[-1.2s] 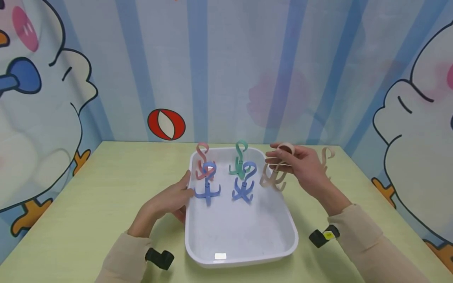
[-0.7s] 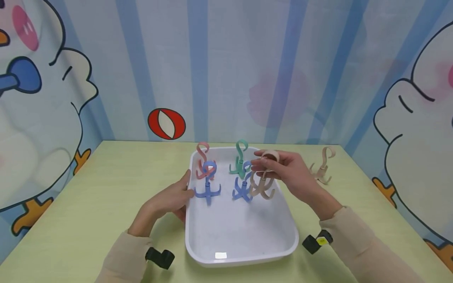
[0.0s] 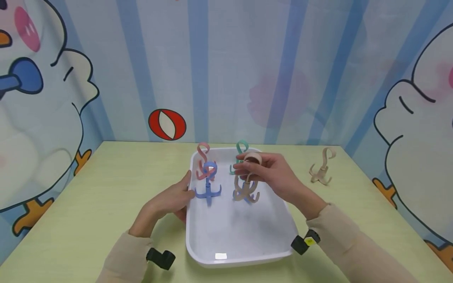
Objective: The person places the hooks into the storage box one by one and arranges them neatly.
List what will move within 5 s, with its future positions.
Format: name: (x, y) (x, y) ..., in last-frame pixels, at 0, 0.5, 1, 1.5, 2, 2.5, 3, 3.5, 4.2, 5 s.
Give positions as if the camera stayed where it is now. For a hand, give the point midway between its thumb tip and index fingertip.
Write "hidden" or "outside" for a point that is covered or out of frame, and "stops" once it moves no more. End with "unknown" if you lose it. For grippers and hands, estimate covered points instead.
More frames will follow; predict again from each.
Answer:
beige four-prong hook: (247, 183) (237, 185) (227, 189) (220, 194) (214, 202) (212, 209) (209, 215) stops
right hand: (238, 162) (227, 165) (217, 170) (211, 176) (204, 184) (202, 191) (199, 196) (199, 200) (202, 201) (213, 183)

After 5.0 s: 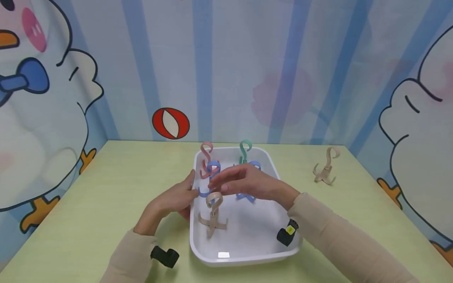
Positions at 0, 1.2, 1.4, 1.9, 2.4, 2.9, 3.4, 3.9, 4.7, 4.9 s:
right hand: (216, 182) (254, 161) (261, 158) (279, 158) (284, 159) (290, 158) (297, 157) (306, 158) (316, 160) (317, 160)

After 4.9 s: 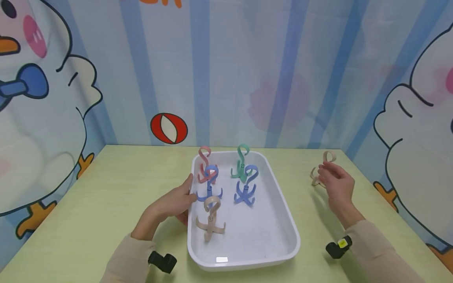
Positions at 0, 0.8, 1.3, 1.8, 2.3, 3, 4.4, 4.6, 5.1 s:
beige four-prong hook: (322, 171) (322, 171) (322, 171) (322, 171) (322, 171) (322, 171) (317, 170) (317, 170) (311, 170)
right hand: (313, 163) (320, 163) (324, 163) (325, 161) (324, 158) (320, 155) (314, 151) stops

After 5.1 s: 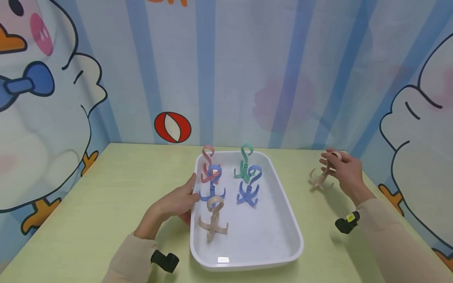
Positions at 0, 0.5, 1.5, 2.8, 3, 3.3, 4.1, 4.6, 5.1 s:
beige four-prong hook: (324, 174) (323, 171) (317, 169) (304, 174) (300, 175) (295, 178) (288, 183) (283, 190) (277, 197)
right hand: (317, 151) (317, 147) (311, 145) (299, 148) (297, 148) (293, 150) (287, 154) (280, 161) (272, 169)

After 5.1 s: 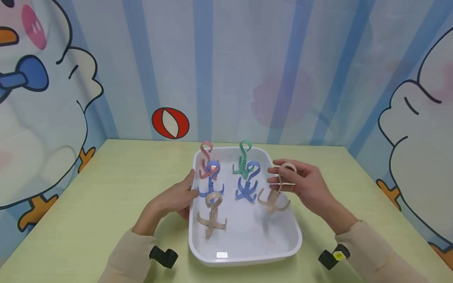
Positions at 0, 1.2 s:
beige four-prong hook: (275, 193) (260, 211)
right hand: (270, 165) (253, 183)

